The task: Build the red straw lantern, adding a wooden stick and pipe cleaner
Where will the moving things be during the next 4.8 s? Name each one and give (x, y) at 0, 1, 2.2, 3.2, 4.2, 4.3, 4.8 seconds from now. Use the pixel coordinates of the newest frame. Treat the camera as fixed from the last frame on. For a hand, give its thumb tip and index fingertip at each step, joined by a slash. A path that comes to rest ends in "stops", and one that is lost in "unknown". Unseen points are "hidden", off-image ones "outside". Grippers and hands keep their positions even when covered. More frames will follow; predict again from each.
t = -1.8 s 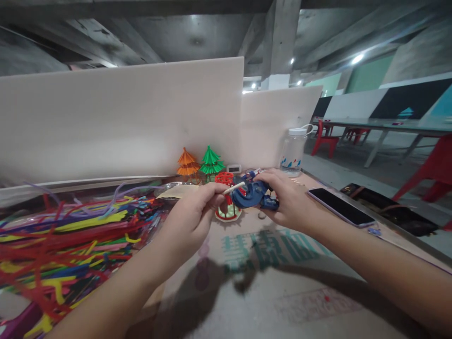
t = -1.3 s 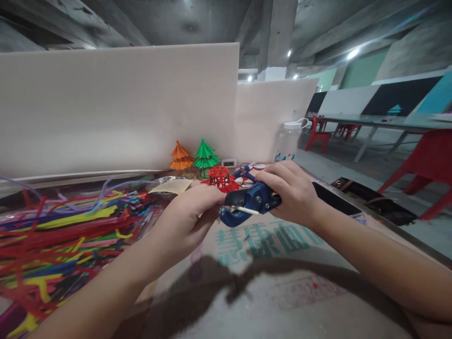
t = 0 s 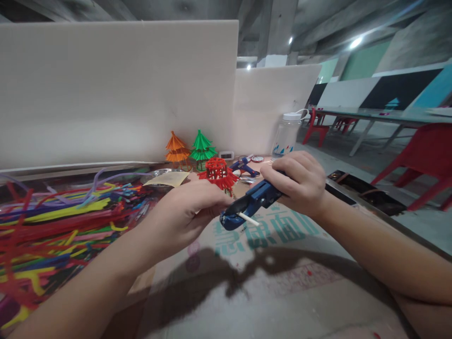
blue ratchet cutter: (257, 198) (247, 201) (272, 200) (266, 199) (241, 188) stops
short wooden stick: (244, 217) (231, 211) (263, 229) (252, 223) (212, 196) (212, 196) (205, 209)
left hand: (225, 202)/(231, 218) (245, 225)/(243, 192) (236, 221)/(249, 225) (230, 211)/(237, 223) (221, 196)/(222, 157) (223, 197)/(226, 162) (222, 195)/(224, 176)
right hand: (262, 177)/(256, 176) (250, 194)/(240, 182) (270, 176)/(275, 171) (269, 172)/(272, 171) (244, 206)/(246, 203) stops

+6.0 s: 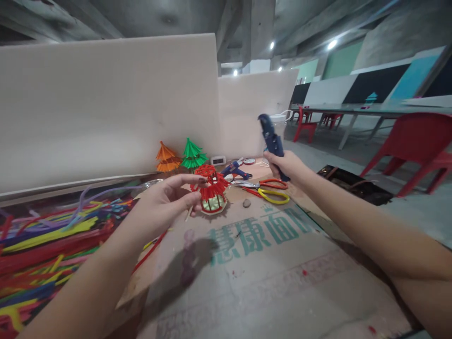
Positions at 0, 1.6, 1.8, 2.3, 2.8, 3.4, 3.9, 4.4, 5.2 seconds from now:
blue ratchet cutter: (273, 146) (263, 169) stops
short wooden stick: (192, 204) (226, 207) (225, 205) (213, 215) (210, 203) (218, 199) (204, 191) (201, 196) (200, 191)
scissors with yellow and red handles: (263, 188) (263, 188) (263, 188) (263, 188) (263, 188) (263, 188) hidden hidden (248, 194)
left hand: (207, 193)/(207, 181) (228, 211)/(229, 212) (226, 209)/(226, 211) (223, 208)/(227, 194) (211, 187)/(208, 183) (223, 199)/(223, 205) (211, 189)/(208, 190) (203, 183)/(206, 189) (205, 192)/(208, 190)
right hand: (258, 148)/(273, 162) (265, 166)/(266, 163) (251, 164)/(248, 166) (251, 197)/(254, 205) (232, 209)/(236, 218) (213, 217)/(220, 222) unknown

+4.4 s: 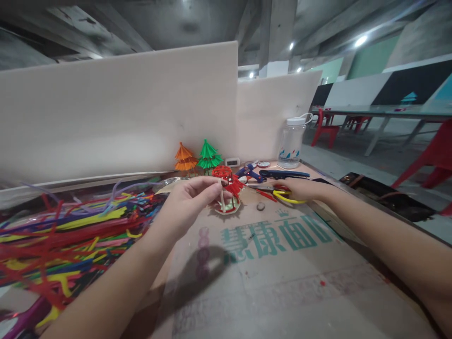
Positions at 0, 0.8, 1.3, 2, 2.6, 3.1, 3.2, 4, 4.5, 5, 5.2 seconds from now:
scissors with yellow and red handles: hidden (268, 196) (263, 203) (265, 205) (265, 201) (264, 204) (265, 204) (271, 194) (263, 203) stops
left hand: (225, 183)/(225, 190) (227, 192)/(229, 191) (222, 199)/(227, 200) (223, 200)/(230, 203) (223, 197)/(230, 197) (221, 200)/(229, 206) (221, 200)/(229, 206) (224, 196)/(230, 198) (215, 199)/(225, 208) (215, 200)/(230, 206) (215, 200)/(230, 206)

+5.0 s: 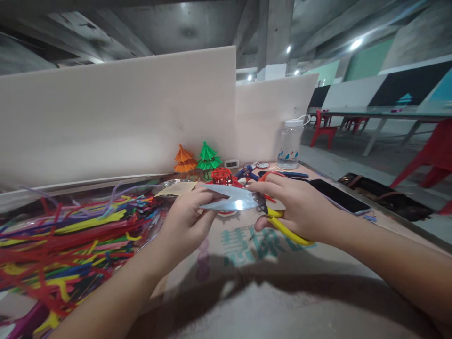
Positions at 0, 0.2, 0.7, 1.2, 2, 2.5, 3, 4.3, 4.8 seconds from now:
short wooden stick: hidden hidden (231, 199) hidden hidden (216, 185) (211, 182) hidden hidden
scissors with yellow and red handles: (262, 204) (262, 205) (268, 195) (264, 200) (263, 200) (281, 177) (280, 180) (264, 202) (265, 202)
left hand: (214, 202)/(229, 208) (214, 202)/(229, 207) (228, 202)/(233, 202) (220, 200)/(229, 205) (219, 200)/(232, 203) (218, 191)/(219, 187) (213, 184)/(217, 183) (218, 204)/(233, 203) (220, 204)/(235, 204)
right hand: (250, 226)/(247, 192) (250, 224)/(247, 193) (254, 210)/(251, 187) (252, 217)/(249, 190) (252, 212)/(251, 189) (265, 193)/(265, 167) (263, 200)/(263, 172) (253, 220)/(249, 192) (253, 218)/(250, 193)

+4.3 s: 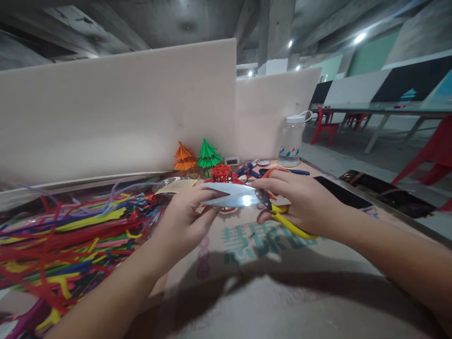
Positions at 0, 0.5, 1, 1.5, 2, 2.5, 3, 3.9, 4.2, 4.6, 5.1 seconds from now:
short wooden stick: hidden hidden hidden hidden hidden (226, 190) (205, 186) (191, 186) (191, 180) (212, 159) (209, 163)
scissors with yellow and red handles: hidden hidden hidden hidden (270, 200) (300, 180) (292, 183) (276, 189) stops
blue hot glue gun: (248, 170) (248, 170) (248, 170) (248, 170) (248, 170) (248, 170) (248, 170) (248, 170) (248, 169) (246, 169) (262, 145)
left hand: (218, 202)/(233, 201) (221, 201)/(236, 202) (219, 201)/(233, 200) (222, 200)/(233, 202) (222, 198)/(232, 199) (224, 192)/(227, 188) (207, 175)/(204, 177) (198, 170)/(200, 178) (204, 160)/(197, 166) (216, 147)/(211, 152) (204, 145)/(211, 156)
right hand: (254, 218)/(250, 190) (254, 216)/(251, 191) (254, 217)/(253, 189) (254, 216)/(251, 191) (255, 210)/(252, 189) (292, 189)/(294, 185) unknown

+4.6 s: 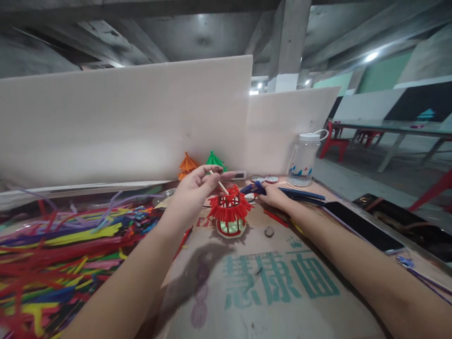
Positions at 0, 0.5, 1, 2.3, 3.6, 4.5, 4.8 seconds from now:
short wooden stick: (220, 183) (216, 190) (223, 191) (233, 189) (179, 218) (257, 276) (258, 275)
blue hot glue gun: (254, 188) (276, 168) (290, 215) (254, 187) (255, 191) stops
purple pen-shaped tool: hidden hidden hidden hidden (193, 216) (281, 242) (279, 241)
left hand: (225, 171)/(219, 173) (213, 172)/(219, 180) (222, 173)/(218, 182) (240, 200)/(237, 196) (194, 230)/(188, 232) (264, 282)/(266, 274) (261, 278)/(260, 267)
right hand: (255, 194)/(256, 189) (266, 177)/(262, 180) (290, 226)/(273, 219) (261, 194)/(260, 190) (244, 251)/(236, 247) (280, 193)/(296, 214) (277, 192)/(287, 215)

